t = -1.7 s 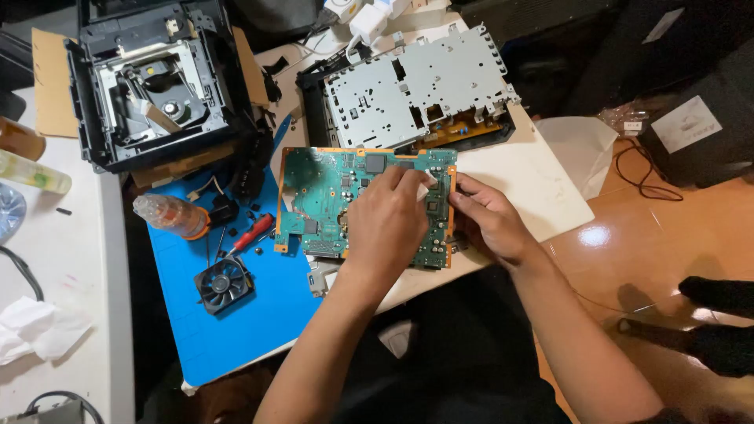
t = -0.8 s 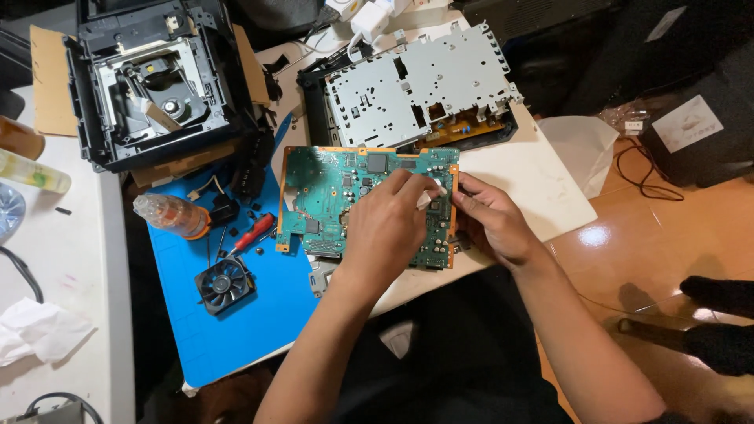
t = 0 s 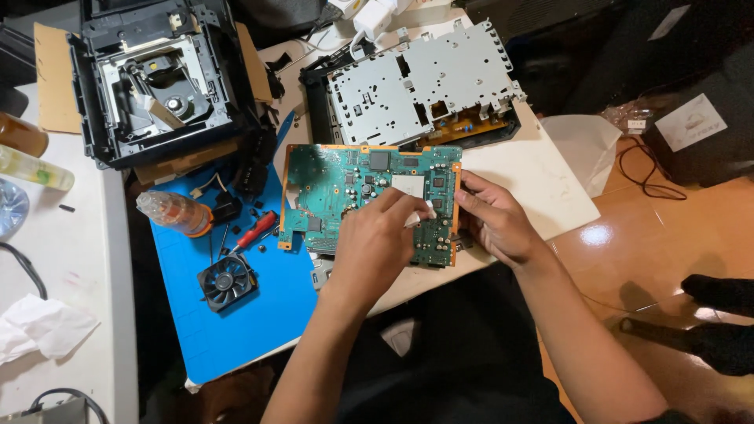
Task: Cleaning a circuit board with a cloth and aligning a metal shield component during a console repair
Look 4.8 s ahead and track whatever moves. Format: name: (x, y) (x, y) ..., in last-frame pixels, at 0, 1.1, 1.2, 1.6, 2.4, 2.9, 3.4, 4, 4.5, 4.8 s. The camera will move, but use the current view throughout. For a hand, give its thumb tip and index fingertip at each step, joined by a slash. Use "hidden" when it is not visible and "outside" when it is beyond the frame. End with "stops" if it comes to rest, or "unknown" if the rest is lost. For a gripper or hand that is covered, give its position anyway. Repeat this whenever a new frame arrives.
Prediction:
white cleaning cloth: (418, 216) (454, 235) (456, 227) (456, 235) (418, 229) (411, 240) (427, 250) (443, 236) (370, 268) (410, 235)
left hand: (406, 219)/(424, 215) (449, 239)/(458, 226) (448, 233)/(455, 218) (439, 233)/(452, 228) (404, 235)/(421, 227) (407, 240)/(420, 237) (427, 247)/(436, 245) (437, 237)/(450, 231) (382, 220)/(393, 204) (420, 224)/(427, 218)

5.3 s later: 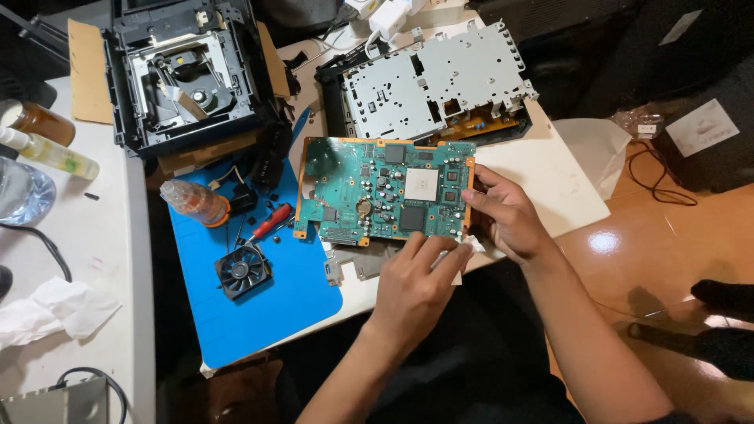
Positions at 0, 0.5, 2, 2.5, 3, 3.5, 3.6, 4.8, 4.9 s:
white cleaning cloth: (464, 253) (437, 265) (459, 262) (418, 241) (389, 235) (379, 249) (374, 251) (249, 232) (253, 232)
left hand: (463, 254)/(466, 250) (442, 257)/(443, 255) (466, 249)/(462, 252) (425, 228)/(423, 230) (398, 224)/(398, 225) (387, 237)/(385, 240) (382, 239)/(381, 241) (255, 215)/(239, 200) (262, 214)/(238, 200)

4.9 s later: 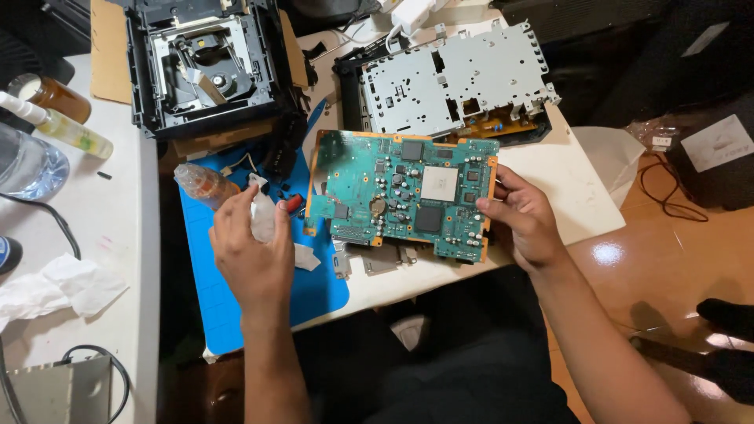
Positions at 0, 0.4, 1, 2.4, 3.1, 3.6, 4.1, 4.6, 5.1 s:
green circuit board: (402, 194) (446, 121) (435, 202) (458, 203) (430, 196) (444, 205) stops
left hand: (276, 202)/(253, 186) (261, 193)/(258, 179) (352, 211)/(332, 183) (337, 219)/(333, 203) (330, 212)/(336, 222) (356, 211)/(360, 223) (353, 211)/(349, 199) (352, 214)/(347, 201) (353, 212)/(343, 195)
right hand: (476, 202)/(472, 162) (553, 140)/(541, 103) (509, 180)/(501, 150) (531, 186)/(530, 166) (518, 160)/(527, 185) (516, 177)/(517, 187) (512, 175)/(514, 157) (514, 161)/(507, 158) (533, 57)/(543, 52)

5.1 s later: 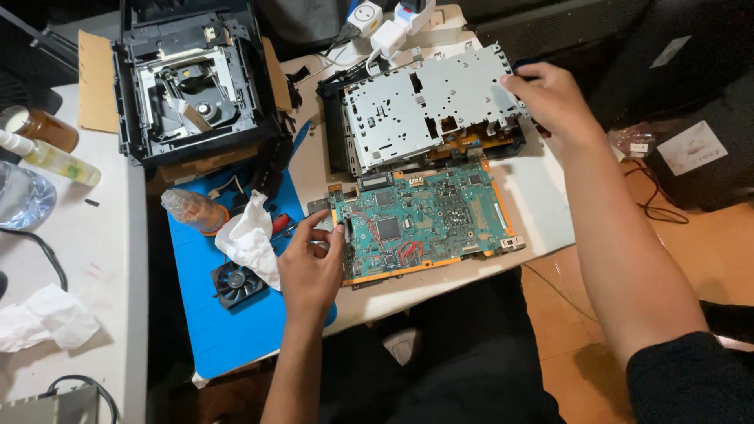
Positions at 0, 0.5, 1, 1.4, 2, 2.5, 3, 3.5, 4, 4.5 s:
perforated metal shield plate: (432, 104) (431, 95) (454, 113) (441, 220) (438, 227) (405, 203) (442, 190) (429, 215) stops
left hand: (338, 229)/(329, 213) (337, 229)/(330, 214) (302, 216)/(310, 201) (348, 246)/(373, 207) (397, 260)/(397, 219) (426, 252)/(393, 242) (326, 260)/(331, 246) (341, 244)/(324, 226) (342, 248)/(320, 227) (343, 253)/(321, 222)
right hand: (502, 77)/(512, 72) (502, 51)/(502, 66) (546, 41)/(552, 46) (462, 110)/(478, 110) (424, 85)/(416, 84) (491, 172)/(482, 138) (509, 145)/(523, 122) (486, 171)/(501, 141) (485, 172)/(498, 148) (491, 169)/(499, 142)

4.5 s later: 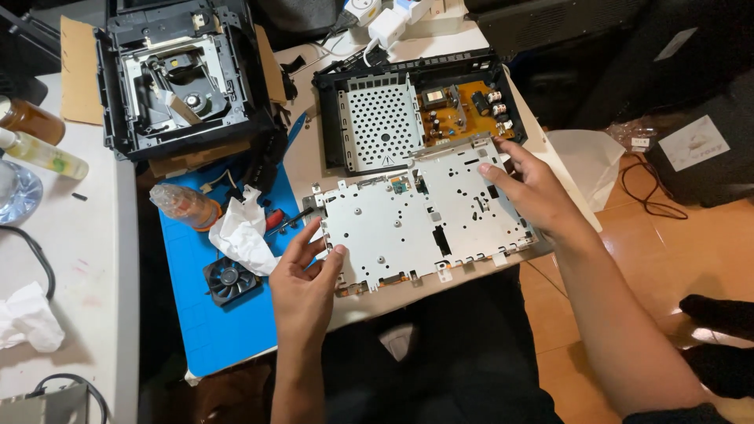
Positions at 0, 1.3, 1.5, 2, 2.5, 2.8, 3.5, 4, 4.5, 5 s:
green circuit board: (421, 230) (434, 250) (433, 250) (431, 247) (426, 245) (427, 240) (424, 223) (418, 224) (405, 226) (405, 226)
perforated metal shield plate: (426, 217) (427, 215) (428, 226) (431, 232) (428, 230) (429, 230) (433, 212) (423, 214) (473, 219) (420, 193)
left hand: (336, 252)/(314, 220) (341, 248)/(320, 220) (345, 266)/(320, 234) (357, 276)/(332, 246) (347, 272)/(335, 252) (347, 276)/(334, 258) (343, 222)/(337, 222) (338, 220)/(331, 221) (307, 252)/(315, 240) (332, 248)/(351, 183)
right hand: (488, 166)/(498, 138) (497, 174)/(504, 145) (487, 180)/(481, 158) (487, 190)/(472, 164) (475, 191)/(466, 165) (478, 196)/(469, 173) (499, 186)/(506, 180) (483, 174)/(481, 174) (588, 174)/(593, 168) (522, 288)/(512, 279)

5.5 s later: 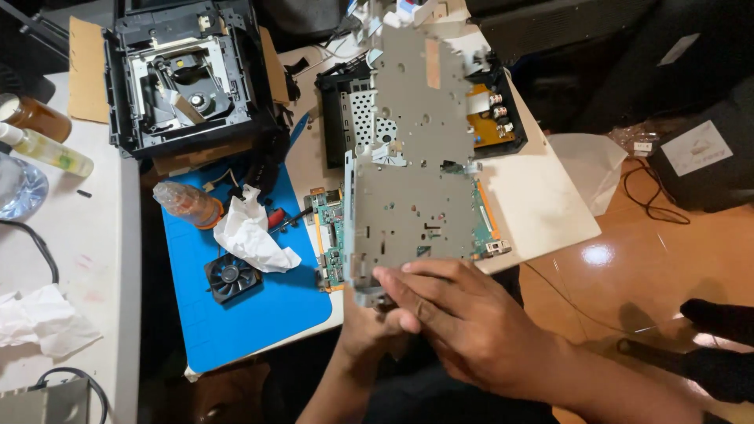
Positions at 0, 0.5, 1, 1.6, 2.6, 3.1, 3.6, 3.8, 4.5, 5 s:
green circuit board: (406, 227) (406, 227) (406, 227) (406, 227) (414, 207) (429, 216) (419, 200) (416, 203) (431, 209) (435, 218)
perforated metal shield plate: (412, 165) (405, 213) (404, 222) (403, 224) (412, 211) (425, 226) (417, 208) (413, 210) (421, 216) (425, 221)
left hand: (414, 318)/(403, 298) (305, 202)/(316, 208) (322, 213)/(305, 184) (312, 211)/(292, 186) (345, 224)/(314, 193) (330, 215)/(320, 214) (337, 226)/(330, 230) (338, 225)/(331, 228) (325, 214)/(301, 170) (343, 209)/(341, 194)
right hand: (423, 322)/(388, 278) (512, 186)/(529, 123) (486, 186)/(493, 153) (476, 190)/(484, 163) (481, 215)/(488, 187) (522, 228)/(507, 205) (517, 175)/(528, 127) (503, 175)/(495, 142) (499, 187)/(506, 151) (499, 194)/(517, 145)

